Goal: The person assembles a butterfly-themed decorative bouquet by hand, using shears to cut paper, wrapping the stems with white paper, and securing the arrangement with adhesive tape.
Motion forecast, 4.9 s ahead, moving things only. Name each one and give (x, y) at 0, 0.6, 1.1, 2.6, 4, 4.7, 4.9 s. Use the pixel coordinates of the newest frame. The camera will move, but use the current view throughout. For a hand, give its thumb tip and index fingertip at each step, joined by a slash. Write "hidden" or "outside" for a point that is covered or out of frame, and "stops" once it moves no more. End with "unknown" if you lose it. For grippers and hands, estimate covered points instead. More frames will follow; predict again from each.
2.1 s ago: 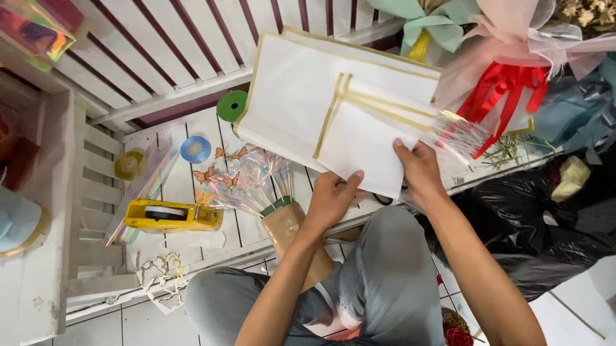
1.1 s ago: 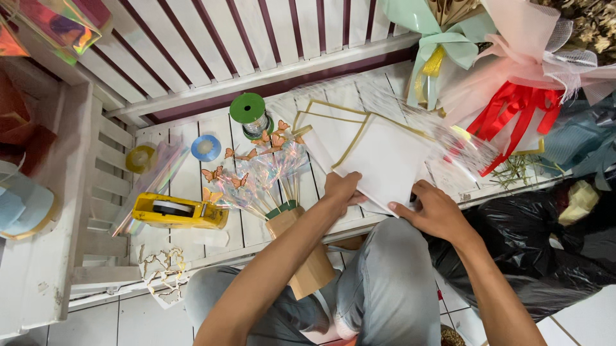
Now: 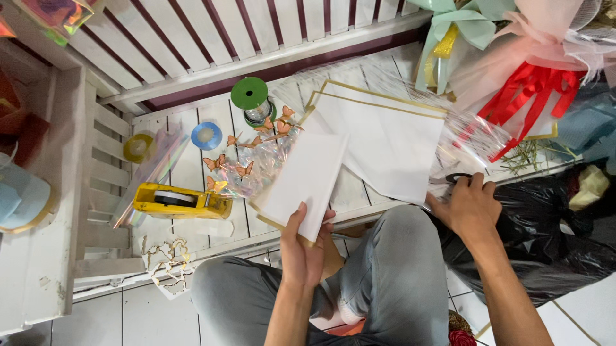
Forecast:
small white gold-edged paper: (302, 185) (283, 184) (310, 169) (263, 184) (282, 182) (301, 190) (303, 189)
black-handled scissors: (454, 180) (504, 149) (343, 195) (325, 248) (333, 230) (347, 207) (350, 205)
left hand: (300, 206)/(304, 195) (271, 208)/(283, 189) (298, 190)/(329, 179) (274, 191)/(282, 188) (309, 196)/(299, 186) (329, 220)/(318, 206) (334, 223)/(321, 205)
right hand: (426, 195)/(462, 185) (551, 174)/(549, 156) (355, 194)/(351, 189) (318, 270)/(333, 271) (325, 242)/(331, 254) (336, 215)/(339, 242) (342, 211)/(344, 237)

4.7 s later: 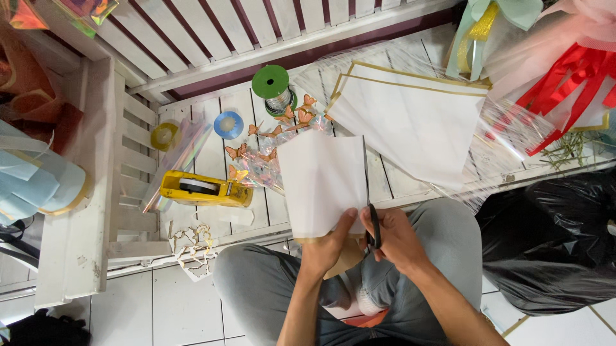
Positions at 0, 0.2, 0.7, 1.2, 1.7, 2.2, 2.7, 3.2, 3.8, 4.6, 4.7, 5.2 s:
small white gold-edged paper: (322, 183) (324, 182) (333, 155) (403, 103) (415, 134) (456, 151) (387, 213) (382, 178) (318, 187) (339, 219) (343, 219) (383, 174)
small white gold-edged paper: hidden hidden hidden hidden (371, 115) (413, 111) stops
black-handled scissors: (371, 204) (373, 202) (431, 145) (442, 150) stops
left hand: (351, 214)/(340, 200) (356, 218)/(343, 199) (369, 183)/(351, 165) (438, 148)/(415, 136) (403, 149)/(394, 170) (442, 215)/(410, 164) (376, 211)/(379, 205) (328, 210)/(337, 206) (320, 196)/(331, 201) (323, 220)/(316, 221) (320, 219)/(317, 217) (335, 219)/(335, 220)
right hand: (358, 211)/(361, 238) (364, 207)/(365, 233) (421, 160)/(439, 180) (462, 128)/(457, 131) (463, 125)/(458, 133) (480, 137)/(478, 147) (393, 204)/(387, 176) (430, 146)/(427, 147) (364, 218)/(345, 196) (332, 236)/(329, 216) (331, 234)/(329, 210) (357, 188)/(369, 165)

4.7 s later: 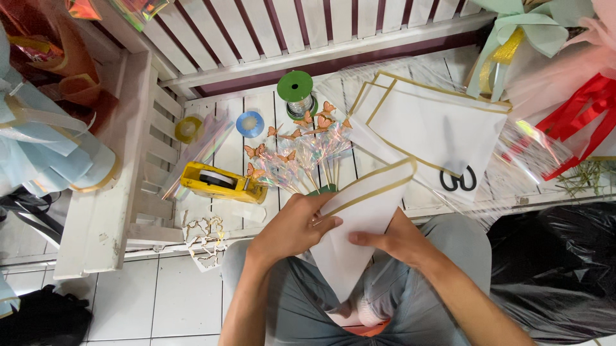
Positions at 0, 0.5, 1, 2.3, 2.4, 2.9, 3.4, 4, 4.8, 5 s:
small white gold-edged paper: (358, 223) (401, 183) (394, 213) (386, 212) (382, 213) (367, 230) (353, 207) (349, 209) (351, 223) (342, 225)
left hand: (336, 220)/(334, 218) (352, 222)/(351, 222) (355, 223)/(364, 227) (354, 229)/(356, 232) (356, 231)/(357, 235) (368, 255)/(367, 259) (353, 234)/(354, 243) (345, 230)/(348, 244) (352, 246)/(355, 253) (348, 244)/(348, 258)
right hand: (346, 236)/(345, 213) (374, 194)/(388, 173) (364, 216)/(376, 205) (362, 222)/(368, 200) (360, 227)/(369, 200) (361, 258)/(361, 254) (359, 229)/(362, 238) (361, 236)/(352, 232) (362, 243)/(365, 244) (354, 248)/(356, 248)

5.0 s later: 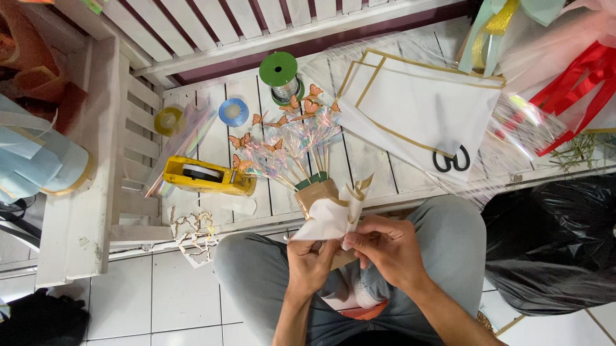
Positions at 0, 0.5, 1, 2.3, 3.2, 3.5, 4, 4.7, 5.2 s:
small white gold-edged paper: (333, 215) (343, 213) (316, 173) (312, 165) (346, 208) (337, 205) (328, 189) (312, 147) (286, 154)
butterfly bouquet with cardboard base: (311, 180) (311, 180) (311, 180) (306, 182) (330, 206) (324, 205) (318, 193) (299, 161) (277, 169)
left hand: (339, 234)/(340, 249) (340, 236)/(345, 244) (319, 198)/(323, 200) (310, 187)/(313, 188) (334, 224)/(333, 227) (325, 217)/(327, 218) (317, 207)/(318, 207) (239, 187)/(231, 182) (250, 187)/(244, 184)
right hand: (346, 239)/(348, 238) (348, 241)/(347, 239) (327, 202)/(326, 203) (322, 186)/(324, 186) (341, 232)/(336, 206) (331, 225)/(326, 199) (324, 212)/(319, 184) (306, 173)/(311, 147) (283, 177)/(290, 160)

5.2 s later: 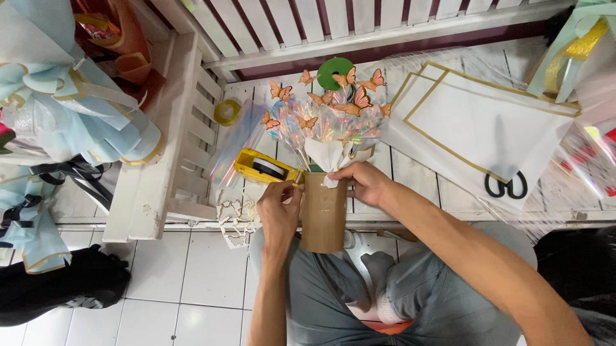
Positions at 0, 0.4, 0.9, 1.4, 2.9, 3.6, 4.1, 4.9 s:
small white gold-edged paper: (333, 157) (332, 157) (330, 161) (333, 159) (332, 161) (352, 173) (361, 175) (361, 177)
butterfly bouquet with cardboard base: (325, 169) (328, 169) (328, 171) (330, 172) (330, 174) (348, 183) (356, 182) (355, 186)
left hand: (297, 182)/(291, 179) (290, 175)/(293, 175) (332, 186)/(334, 187) (341, 187)/(342, 187) (306, 179)/(310, 180) (318, 199)/(324, 190) (332, 191)/(325, 188) (345, 196)/(336, 193)
right hand: (327, 178)/(335, 162) (324, 181)/(337, 164) (321, 182)/(339, 171) (329, 185)/(338, 177) (324, 183)/(336, 174) (340, 191)/(354, 171) (355, 193)/(357, 172) (394, 164)/(389, 164)

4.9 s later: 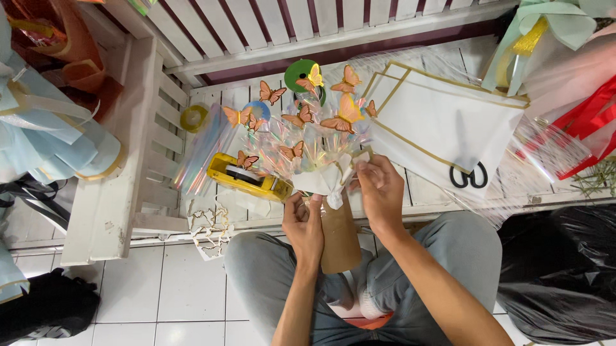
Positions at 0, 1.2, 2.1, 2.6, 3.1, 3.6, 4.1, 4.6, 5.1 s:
small white gold-edged paper: (327, 179) (323, 154) stops
small white gold-edged paper: (450, 120) (433, 142) (393, 215) (378, 209) (344, 193) (346, 196) (360, 200) (372, 208) (364, 219)
butterfly bouquet with cardboard base: (325, 187) (322, 174) stops
left hand: (318, 198)/(309, 194) (374, 224)/(377, 211) (387, 199)/(378, 197) (372, 201)/(361, 198) (328, 193)/(326, 195) (332, 200)/(331, 198) (342, 205)/(334, 193) (340, 220)/(346, 219) (335, 222)/(336, 222)
right hand: (362, 163)/(357, 163) (468, 166)/(463, 160) (426, 219)/(423, 220) (410, 215)/(424, 189) (338, 231)/(339, 208) (341, 215)/(344, 198) (344, 207)/(347, 192) (350, 207)/(347, 216) (344, 214)/(354, 192)

